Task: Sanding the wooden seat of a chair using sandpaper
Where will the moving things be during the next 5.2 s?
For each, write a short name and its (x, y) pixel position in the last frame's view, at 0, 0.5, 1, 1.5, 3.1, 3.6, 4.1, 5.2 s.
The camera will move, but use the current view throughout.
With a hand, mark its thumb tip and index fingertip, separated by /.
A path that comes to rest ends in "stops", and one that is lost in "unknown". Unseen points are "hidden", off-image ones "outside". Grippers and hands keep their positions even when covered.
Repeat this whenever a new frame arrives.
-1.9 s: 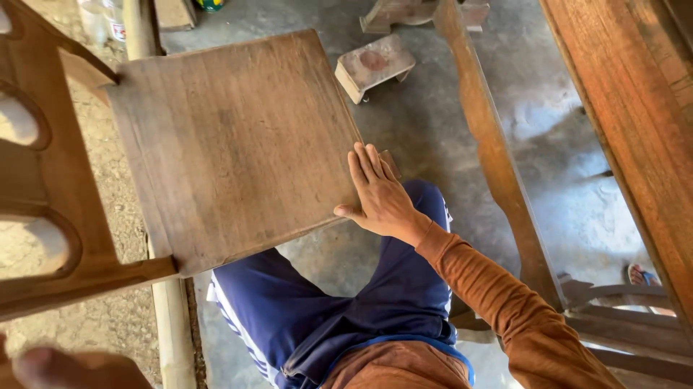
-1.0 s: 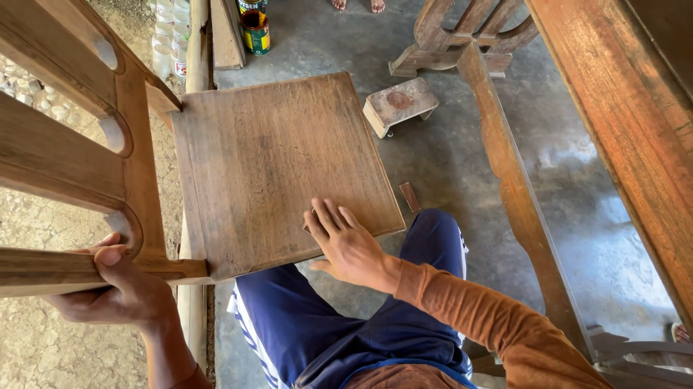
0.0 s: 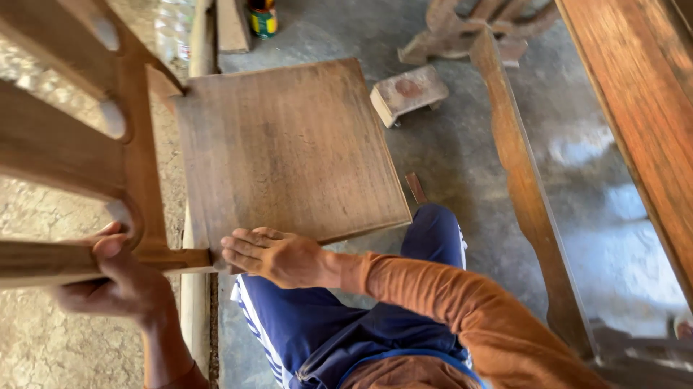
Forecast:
wooden chair: (271, 157) (268, 170) (258, 178) (253, 173) (268, 175) (272, 158) (275, 140) (259, 121)
folded piece of sandpaper: (234, 259) (238, 258) (243, 258) (264, 249) hidden (365, 202) (350, 133) (350, 175)
left hand: (95, 234)/(90, 236) (132, 218)/(124, 231) (114, 229)/(104, 241) (101, 232)/(102, 242) (101, 227)/(94, 228) unknown
right hand: (258, 264)/(231, 248) (246, 262)/(225, 245) (265, 260)/(241, 244) (281, 255)/(262, 232) (344, 225)/(338, 216) (366, 208)/(359, 177) (341, 152)/(353, 117) (334, 201)/(349, 156)

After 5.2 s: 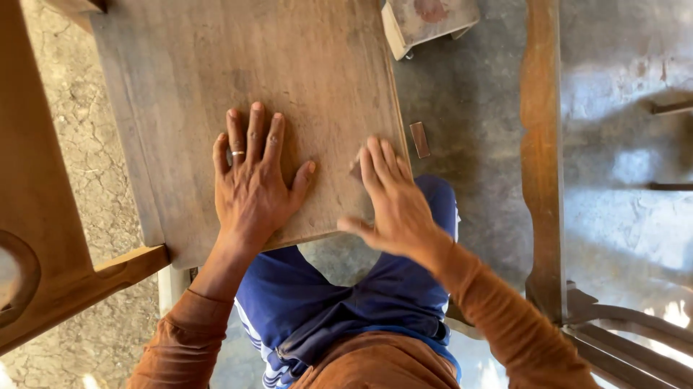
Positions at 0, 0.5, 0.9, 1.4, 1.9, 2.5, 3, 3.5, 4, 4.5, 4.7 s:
wooden chair: (233, 92) (233, 94) (236, 93) (246, 96) (272, 110) (280, 144) (296, 151) (305, 165) (305, 153) (290, 158) (298, 157)
folded piece of sandpaper: (363, 168) (368, 169) (372, 170) (374, 126) (376, 79) hidden hidden hidden hidden hidden hidden
left hand: (314, 161)/(274, 115) (314, 165)/(275, 121) (315, 168)/(277, 122) (319, 173)/(281, 125) (313, 169)/(288, 131) (406, 147)/(384, 105) (416, 211)/(400, 164) (418, 209)/(402, 164) (415, 234)/(405, 190) (413, 226)/(403, 174) (425, 223)/(403, 176)
right hand: (340, 206)/(364, 134) (335, 167)/(359, 101) (345, 213)/(368, 141) (343, 212)/(375, 143) (374, 96)/(394, 56) (440, 155)/(394, 148) (453, 158)/(394, 141) (457, 161)/(399, 143) (459, 166)/(399, 148) stops

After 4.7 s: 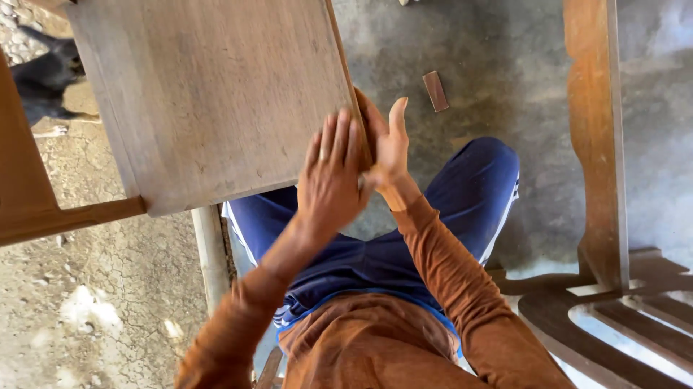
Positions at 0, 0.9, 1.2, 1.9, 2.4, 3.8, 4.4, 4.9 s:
wooden chair: (200, 92) (201, 59) (187, 54) (195, 69) (199, 76) (175, 70) (163, 59) (160, 64)
folded piece of sandpaper: hidden (343, 119) (330, 6) (332, 118) hidden hidden (293, 54) (304, 151)
left hand: (385, 168)/(353, 115) (371, 118)/(333, 66) (360, 12)/outside (343, 121)/(329, 73) (339, 85)/(327, 41) (222, 141)/(185, 114) (208, 130)/(176, 106) (207, 124)/(175, 102)
right hand: (410, 101)/(350, 89) (392, 111)/(360, 94) (379, 109)/(356, 91) (393, 113)/(363, 95) (392, 111)/(364, 99) (294, 162)/(301, 80) (277, 128)/(295, 41) (286, 204)/(306, 117)

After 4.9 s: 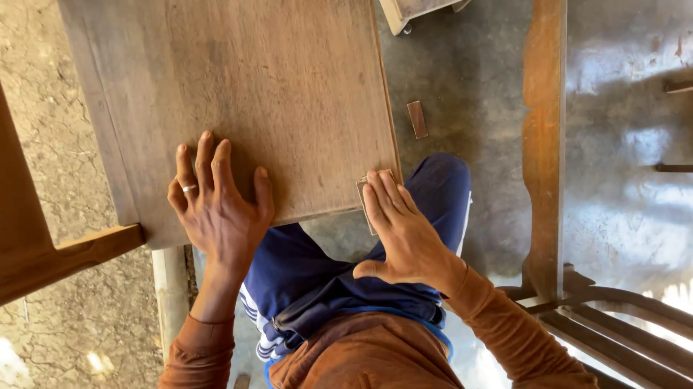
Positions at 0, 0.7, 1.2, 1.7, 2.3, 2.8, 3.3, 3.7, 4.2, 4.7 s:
wooden chair: (217, 103) (223, 93) (232, 94) (229, 99) (232, 105) (232, 100) (239, 117) (237, 120) (246, 122) (241, 126)
folded piece of sandpaper: (370, 203) outside outside (369, 50) (364, 11) outside (355, 36) (363, 22) (371, 30) (369, 28)
left hand: (260, 169)/(225, 143) (264, 176)/(233, 151) (270, 181)/(245, 158) (273, 183)/(246, 160) (273, 188)/(249, 165) (256, 197)/(254, 186) (37, 275)/outside (58, 265)/outside (60, 259)/outside (66, 262)/outside
right hand: (358, 256)/(366, 169) (302, 28)/outside (313, 30)/outside (333, 104)/(364, 20) outside (322, 10)/outside (315, 74)/(355, 9) (327, 78)/outside (333, 84)/(369, 4) (327, 55)/outside

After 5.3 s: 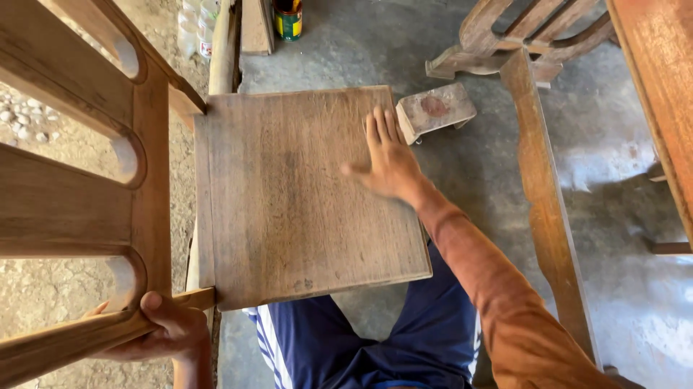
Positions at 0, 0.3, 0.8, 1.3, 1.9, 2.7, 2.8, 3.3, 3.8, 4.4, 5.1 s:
wooden chair: (287, 194) (295, 192) (281, 207) (273, 210) (261, 207) (263, 210) (268, 203) (284, 203) (307, 214) (307, 192) (297, 193)
folded piece of sandpaper: (372, 130) hidden hidden hidden hidden hidden hidden (356, 113) (410, 171) (428, 207) hidden
left hand: (146, 304)/(77, 339) (159, 290)/(92, 327) (160, 298)/(93, 336) (159, 307)/(80, 337) (156, 314)/(101, 320) (167, 318)/(92, 331) (168, 315)/(94, 324) (113, 295)/(46, 301) (108, 182)/(122, 178) (171, 53)/(170, 81) (254, 192)/(211, 176)
right hand: (347, 167)/(371, 116) (320, 126)/(351, 105) (254, 175)/(277, 118) (230, 174)/(247, 118) (266, 157)/(282, 122) (225, 173)/(244, 116) (259, 156)/(275, 110) (332, 115)/(354, 111) (396, 172)/(417, 173) (414, 207)/(428, 209) (384, 229)/(375, 198)

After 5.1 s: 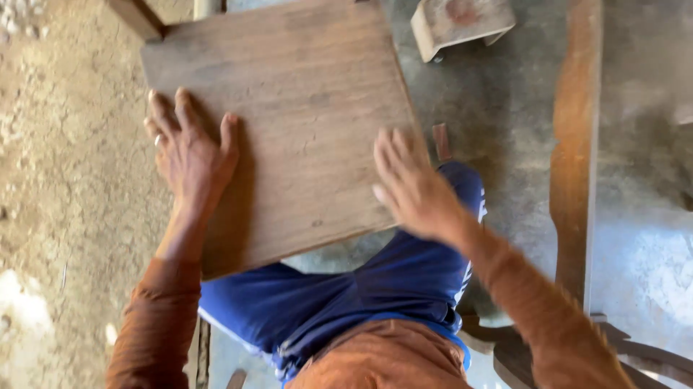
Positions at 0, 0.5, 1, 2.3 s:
wooden chair: (287, 124) (289, 134) (293, 141) (298, 152)
left hand: (233, 120)/(181, 95) (223, 115)/(166, 99) (223, 116)/(169, 103) (217, 88)/(194, 104)
right hand: (377, 184)/(373, 147) (350, 133)/(362, 71) (348, 95)/(360, 33) (314, 181)/(331, 93)

